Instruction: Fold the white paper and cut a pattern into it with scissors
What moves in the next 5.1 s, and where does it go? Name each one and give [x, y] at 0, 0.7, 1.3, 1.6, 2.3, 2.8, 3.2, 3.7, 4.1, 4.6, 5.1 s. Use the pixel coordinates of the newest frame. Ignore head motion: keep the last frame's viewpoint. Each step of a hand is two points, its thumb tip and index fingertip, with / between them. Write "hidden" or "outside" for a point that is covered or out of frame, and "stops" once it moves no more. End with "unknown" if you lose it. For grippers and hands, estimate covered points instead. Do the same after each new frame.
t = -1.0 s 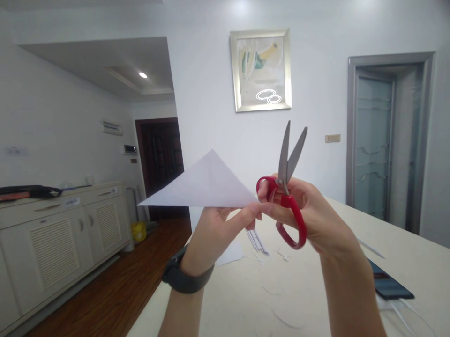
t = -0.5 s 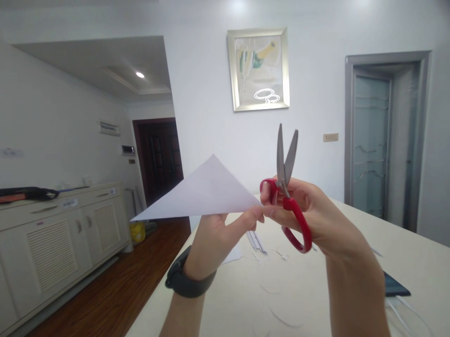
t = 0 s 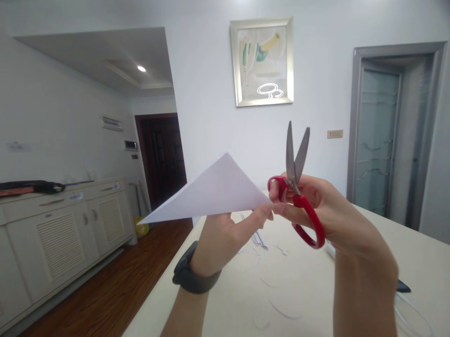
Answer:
folded white paper triangle: [218, 192] [194, 188] [214, 179] [189, 175] [178, 177] [185, 176] [189, 176] [188, 177] [187, 177] [196, 177] [198, 177]
red-handled scissors: [295, 190] [295, 188] [296, 189] [290, 199] [269, 219] stops
left hand: [268, 206]/[268, 218] [256, 205]/[260, 221] [261, 206]/[266, 222] [241, 192]/[246, 213] [231, 186]/[233, 204] [234, 191]/[236, 209] [237, 195]/[243, 202] [235, 194]/[238, 210] [236, 194]/[239, 210] [240, 196]/[239, 213] [239, 196]/[240, 214]
right hand: [271, 208]/[276, 207] [269, 207]/[273, 202] [263, 214]/[271, 206] [265, 218]/[272, 215] [271, 245]/[259, 242] [269, 242]/[271, 243] [274, 241]/[273, 244] [272, 239]/[278, 242] [271, 239]/[276, 242] [265, 233]/[263, 238] [269, 245]/[272, 245]

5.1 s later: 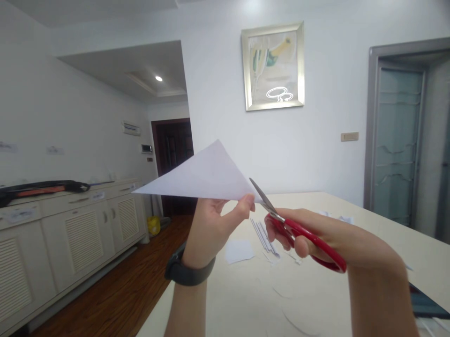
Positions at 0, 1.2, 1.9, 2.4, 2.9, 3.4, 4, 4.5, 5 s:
folded white paper triangle: [208, 176] [210, 178] [212, 178] [213, 180] [216, 181] [221, 183] [223, 183] [225, 184] [227, 185]
red-handled scissors: [282, 220] [278, 217] [280, 214] [280, 215] [280, 217] [277, 215] stops
right hand: [280, 248]/[283, 248] [274, 242]/[268, 239] [278, 236]/[284, 239] [278, 237]/[278, 242] [272, 235]/[279, 243] [270, 234]/[267, 241] [271, 231]/[266, 238] [272, 225]/[269, 240] [269, 224]/[268, 241]

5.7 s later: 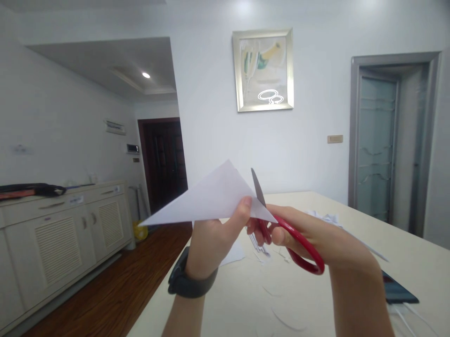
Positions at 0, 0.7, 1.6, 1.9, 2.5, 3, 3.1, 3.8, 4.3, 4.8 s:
folded white paper triangle: [219, 198] [221, 198] [221, 199] [222, 202] [224, 201] [222, 200] [223, 201] [224, 202] stops
left hand: [245, 200]/[245, 221] [246, 200]/[243, 223] [247, 203]/[246, 227] [248, 206]/[246, 223] [250, 206]/[247, 229] [237, 189]/[233, 202] [241, 190]/[236, 209] [249, 188]/[249, 217] [250, 189]/[248, 220] [249, 193]/[248, 218]
right hand: [270, 230]/[260, 240] [265, 232]/[264, 244] [265, 230]/[259, 246] [264, 229]/[258, 243] [264, 229]/[258, 243] [263, 231]/[259, 244] [263, 231]/[255, 243] [263, 226]/[253, 239] [260, 221]/[258, 241] [263, 224]/[262, 244]

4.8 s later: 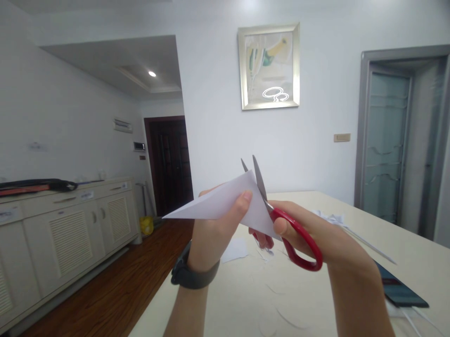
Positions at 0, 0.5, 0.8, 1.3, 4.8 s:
folded white paper triangle: [232, 200] [234, 200] [236, 201] [245, 206] [272, 181]
red-handled scissors: [271, 210] [270, 208] [270, 206] [288, 185] [304, 172]
left hand: [254, 190]/[253, 214] [255, 190]/[252, 215] [255, 190]/[247, 214] [257, 197]/[257, 191] [235, 210]/[224, 247]
right hand: [268, 220]/[266, 241] [266, 220]/[271, 238] [264, 219]/[266, 239] [261, 205]/[269, 211] [281, 185]/[288, 194]

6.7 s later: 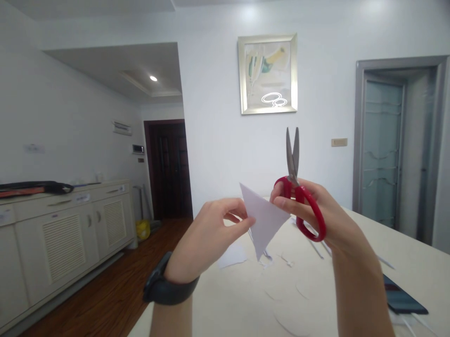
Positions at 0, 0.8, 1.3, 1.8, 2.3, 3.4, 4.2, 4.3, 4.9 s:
folded white paper triangle: [264, 219] [264, 253] [262, 261] [261, 232] [256, 228] [254, 234] [255, 233] [249, 232] [263, 236]
red-handled scissors: [295, 185] [282, 193] [282, 194] [285, 190] [285, 189] [279, 198] [321, 179] [340, 172] [297, 190]
left hand: [254, 218]/[256, 227] [265, 218]/[264, 231] [267, 215]/[262, 235] [263, 209]/[267, 219] [258, 209]/[261, 216] [256, 213]/[259, 221] [252, 218]/[255, 225] [245, 216]/[248, 223] [263, 212]/[266, 219]
right hand: [273, 204]/[279, 208] [266, 211]/[272, 212] [265, 209]/[272, 212] [265, 209]/[268, 202] [266, 208]/[270, 202] [263, 216]/[262, 212] [292, 198]/[302, 200] [298, 192]/[308, 192] [269, 211]/[275, 202]

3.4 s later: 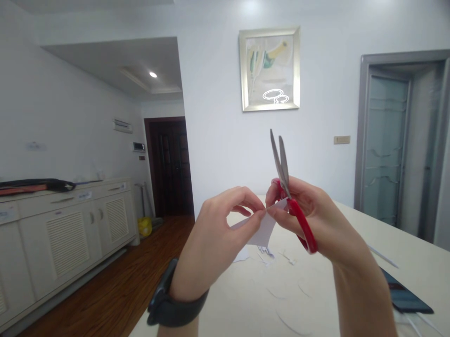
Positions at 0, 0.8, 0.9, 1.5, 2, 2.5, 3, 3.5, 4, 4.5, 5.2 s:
folded white paper triangle: [261, 230] [263, 229] [256, 228] [271, 232] [270, 226] [269, 227] [289, 212] [275, 226] [274, 227] [283, 218] [281, 214]
red-handled scissors: [288, 194] [333, 174] [354, 166] [307, 185] [303, 183] [298, 185] [338, 168] [300, 186] [310, 179] [333, 170] [336, 170]
left hand: [263, 209]/[266, 217] [259, 214]/[263, 221] [252, 212]/[255, 219] [271, 207]/[273, 215] [268, 204]/[272, 211] [270, 204]/[269, 211] [268, 205]/[269, 207] [270, 204]/[273, 209] [267, 206]/[269, 212] [260, 211]/[263, 218] [229, 197]/[230, 201]
right hand: [271, 212]/[270, 208] [301, 194]/[311, 195] [307, 187]/[319, 187] [277, 207]/[283, 198] [276, 198]/[280, 192] [276, 202]/[279, 196] [302, 187]/[309, 185] [278, 207]/[282, 201] [283, 197]/[287, 193] [295, 190]/[304, 186] [300, 191]/[307, 185]

